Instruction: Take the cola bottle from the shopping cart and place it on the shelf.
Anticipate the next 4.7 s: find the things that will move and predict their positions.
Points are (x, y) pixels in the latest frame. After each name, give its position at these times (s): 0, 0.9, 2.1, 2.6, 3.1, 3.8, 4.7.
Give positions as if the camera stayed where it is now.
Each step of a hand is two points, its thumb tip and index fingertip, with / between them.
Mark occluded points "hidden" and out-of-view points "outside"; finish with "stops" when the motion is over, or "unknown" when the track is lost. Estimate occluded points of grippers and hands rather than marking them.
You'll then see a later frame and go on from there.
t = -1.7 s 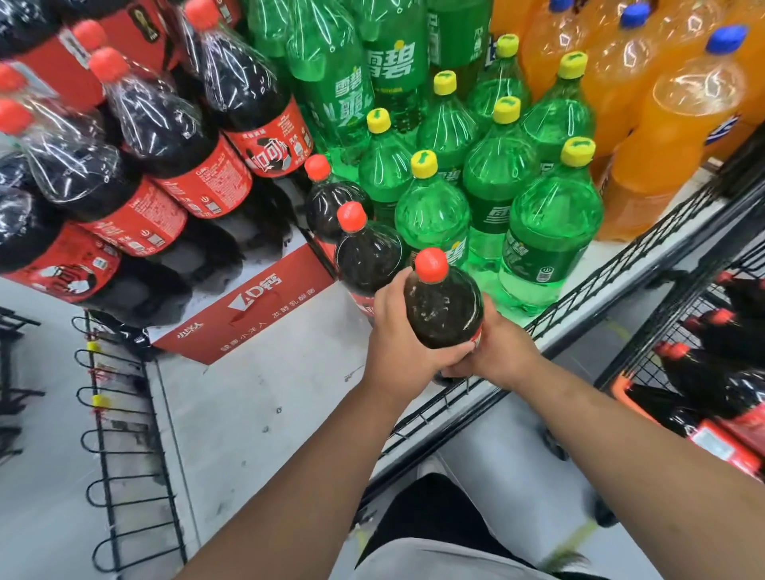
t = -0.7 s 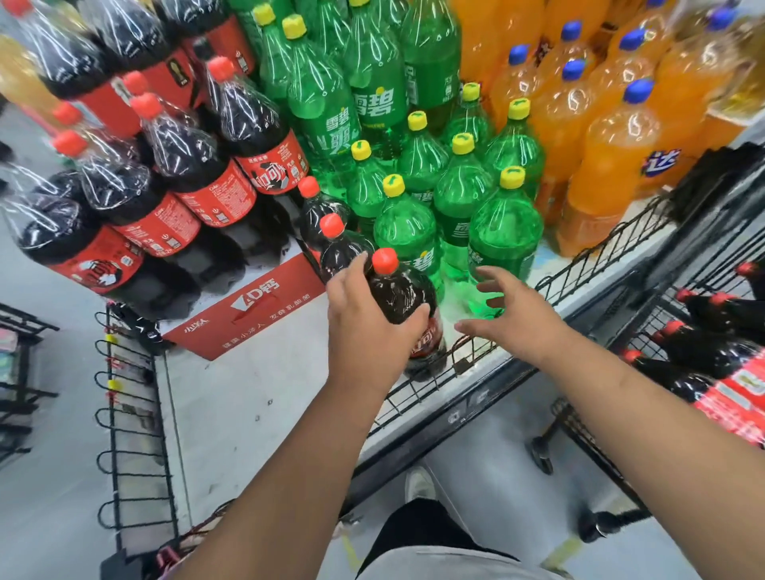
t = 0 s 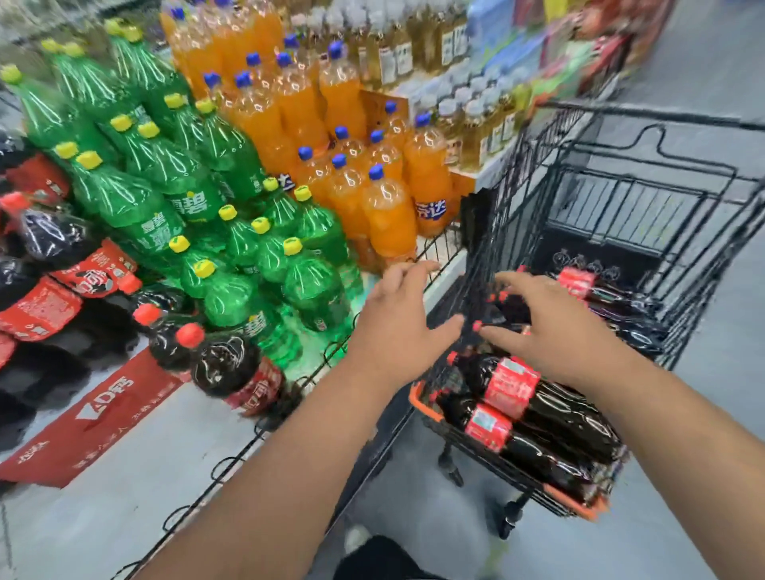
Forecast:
large red-capped cola bottle: (530, 396) (530, 396) (521, 414) (525, 411) (526, 387) (521, 318) (439, 211)
left hand: (458, 317)/(437, 262) (517, 349)/(508, 326) (483, 352)/(475, 373) (486, 362)/(477, 362) (501, 335)/(486, 350) (513, 267)/(495, 266) (430, 140)/(372, 114)
right hand: (477, 329)/(491, 273) (550, 381)/(582, 350) (540, 442)/(566, 393) (534, 421)/(561, 384) (514, 395)/(546, 369) (492, 339)/(538, 305) (439, 308)/(485, 198)

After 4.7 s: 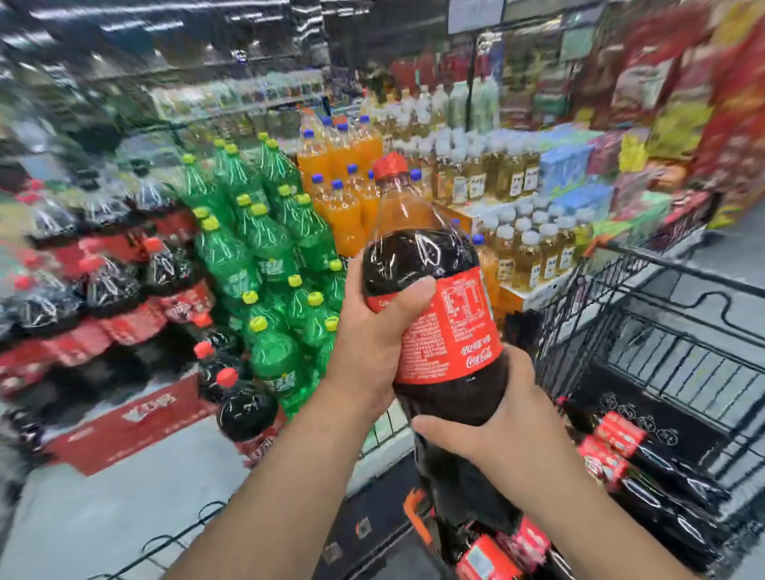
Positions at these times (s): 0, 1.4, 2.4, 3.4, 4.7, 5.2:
large red-capped cola bottle: (445, 341) outside (76, 367) (129, 390) (199, 396) (208, 395)
left hand: (428, 298)/(404, 258) outside (45, 347)/(29, 302) (111, 396)/(85, 345) (174, 403)/(167, 361) (180, 402)/(171, 358)
right hand: (408, 430)/(477, 345) outside/(1, 355) (40, 430)/(92, 360) (102, 442)/(132, 395) (174, 436)/(200, 390) (188, 423)/(211, 399)

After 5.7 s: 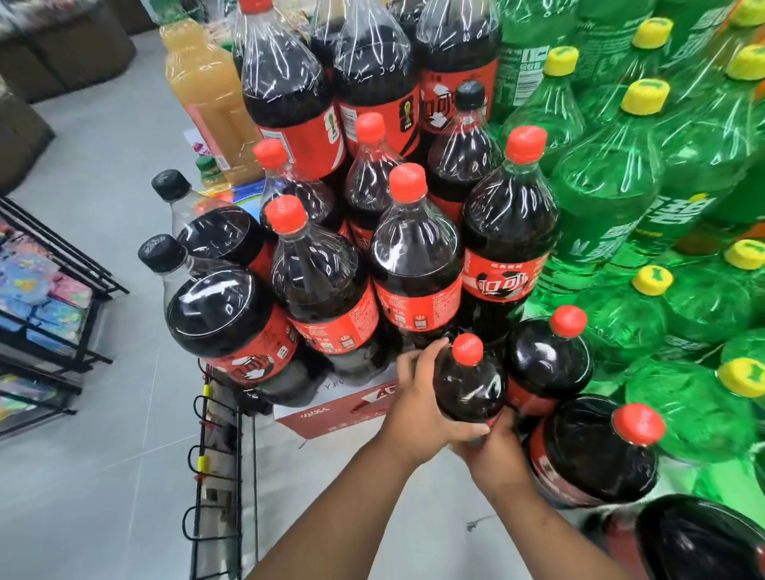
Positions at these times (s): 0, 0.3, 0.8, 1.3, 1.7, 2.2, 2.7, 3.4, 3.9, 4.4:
large red-capped cola bottle: (469, 385) (471, 380) (465, 392) (476, 408) stops
left hand: (481, 435)/(445, 341) (481, 435)/(441, 340) (462, 432)/(441, 347) (611, 472)/(589, 347) outside unknown
right hand: (453, 435)/(481, 397) (446, 437)/(482, 394) (454, 462)/(475, 408) (619, 525)/(656, 405) outside unknown

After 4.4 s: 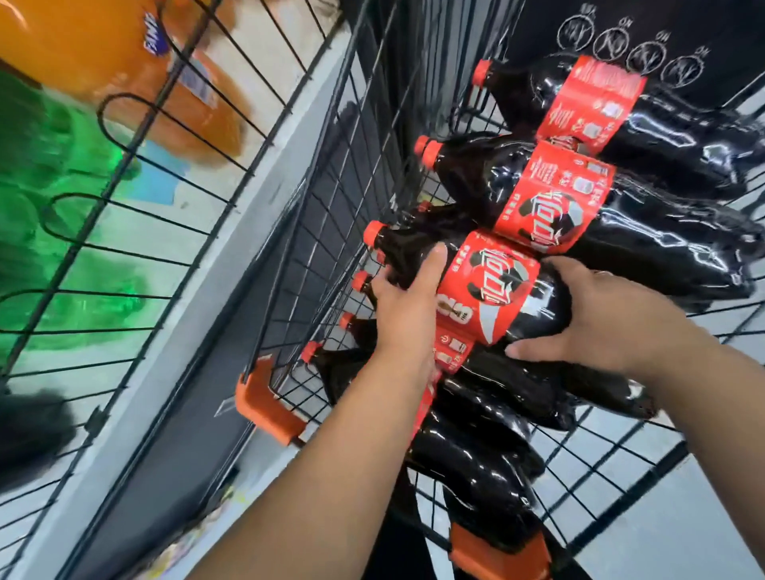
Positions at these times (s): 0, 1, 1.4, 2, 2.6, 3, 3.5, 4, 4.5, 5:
large red-capped cola bottle: (502, 293) (496, 307) (469, 308) (412, 253) hidden hidden hidden hidden hidden hidden
left hand: (445, 246)/(410, 263) (443, 240)/(422, 243) (442, 250)/(407, 231) (341, 60)/(288, 20) unknown
right hand: (502, 356)/(541, 259) (476, 371)/(503, 285) (406, 387)/(468, 304) (212, 433)/(375, 295) unknown

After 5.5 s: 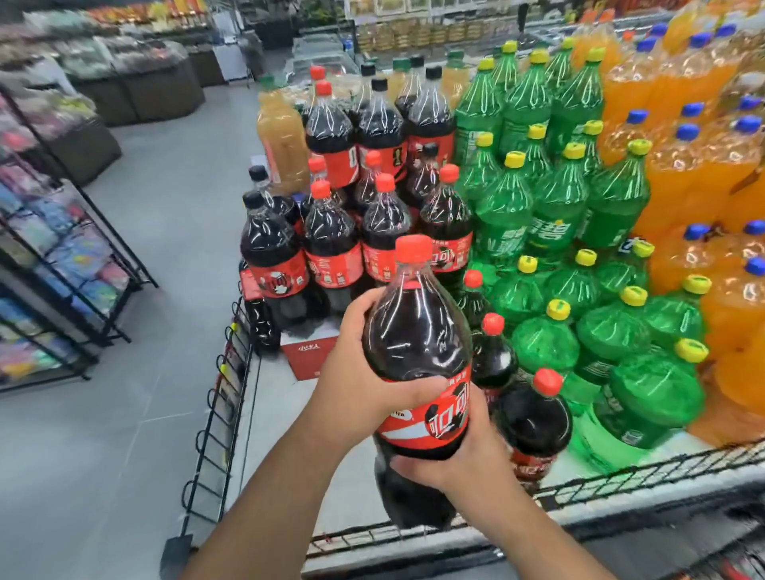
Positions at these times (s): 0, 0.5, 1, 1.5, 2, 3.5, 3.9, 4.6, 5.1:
large red-capped cola bottle: (420, 389) (419, 391) (423, 385) (431, 384) (434, 393) (424, 372) (416, 369) (473, 403) (473, 403)
left hand: (442, 395)/(398, 299) (430, 415)/(404, 323) (430, 404)/(411, 327) (440, 407)/(422, 337) (442, 410)/(422, 347) (414, 391)/(414, 349) (418, 346)/(419, 309) (738, 407)/(735, 316) outside
right hand: (398, 473)/(436, 383) (402, 476)/(432, 385) (402, 449)/(430, 383) (408, 417)/(433, 383) (411, 439)/(437, 405) (407, 407)/(417, 387) (408, 388)/(423, 389) outside outside

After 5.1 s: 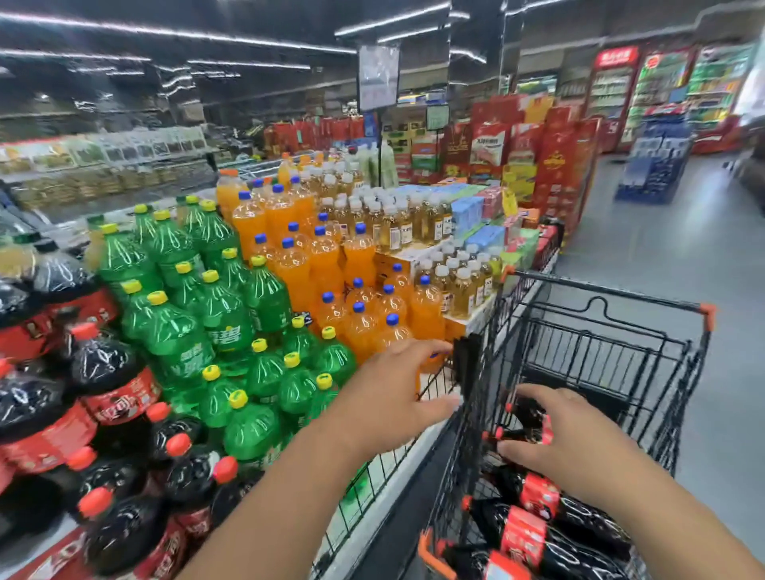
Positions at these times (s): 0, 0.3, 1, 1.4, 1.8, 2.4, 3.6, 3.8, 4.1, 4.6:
large red-capped cola bottle: hidden (568, 456) (568, 456) (568, 456) (568, 456) (562, 457) (564, 459) (562, 462) (555, 461) (552, 453)
left hand: (461, 394)/(453, 337) (526, 384)/(525, 337) (552, 422)/(560, 389) (572, 433)/(565, 405) (564, 443)/(544, 429) (531, 422)/(515, 448) (537, 423)/(512, 422) (546, 417)/(522, 411) (550, 415)/(528, 407) (549, 410)/(524, 411)
right hand: (492, 439)/(512, 373) (542, 434)/(574, 377) (572, 458)/(604, 427) (589, 464)/(604, 434) (589, 463)/(593, 436) (567, 471)/(563, 439) (568, 463)/(558, 445) (566, 469)/(558, 451) (556, 468)/(552, 453) (550, 457)/(549, 440)

